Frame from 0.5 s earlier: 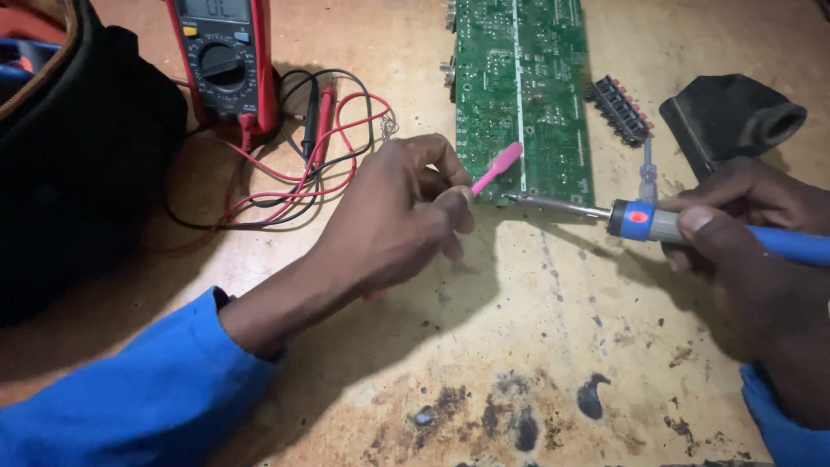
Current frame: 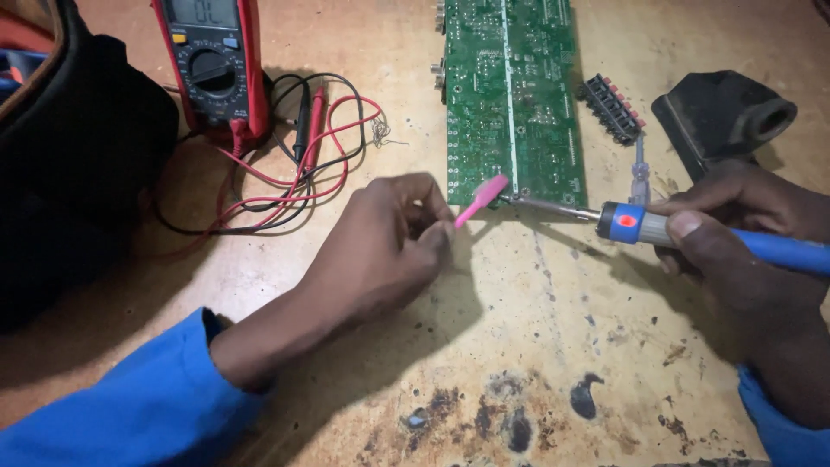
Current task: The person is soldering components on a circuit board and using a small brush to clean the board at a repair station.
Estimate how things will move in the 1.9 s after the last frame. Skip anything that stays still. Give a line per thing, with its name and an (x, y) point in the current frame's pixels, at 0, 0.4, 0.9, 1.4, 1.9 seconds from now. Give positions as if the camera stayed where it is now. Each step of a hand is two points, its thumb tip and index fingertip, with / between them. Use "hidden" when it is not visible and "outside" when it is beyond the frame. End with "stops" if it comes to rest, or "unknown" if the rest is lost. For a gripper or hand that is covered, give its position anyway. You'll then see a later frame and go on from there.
pink toothbrush: (466, 215) (457, 259) (457, 253) (459, 198) (465, 202)
blue and gray soldering iron: (658, 228) (683, 209) (675, 216) (667, 216) (662, 223)
left hand: (440, 233)/(447, 247) (430, 261)/(444, 271) (421, 269)/(434, 277) (447, 212)/(440, 225) (452, 217)/(447, 227)
right hand: (683, 207)/(669, 215) (707, 190)/(689, 204) (692, 189)/(671, 206) (683, 193)/(675, 215) (681, 204)/(666, 219)

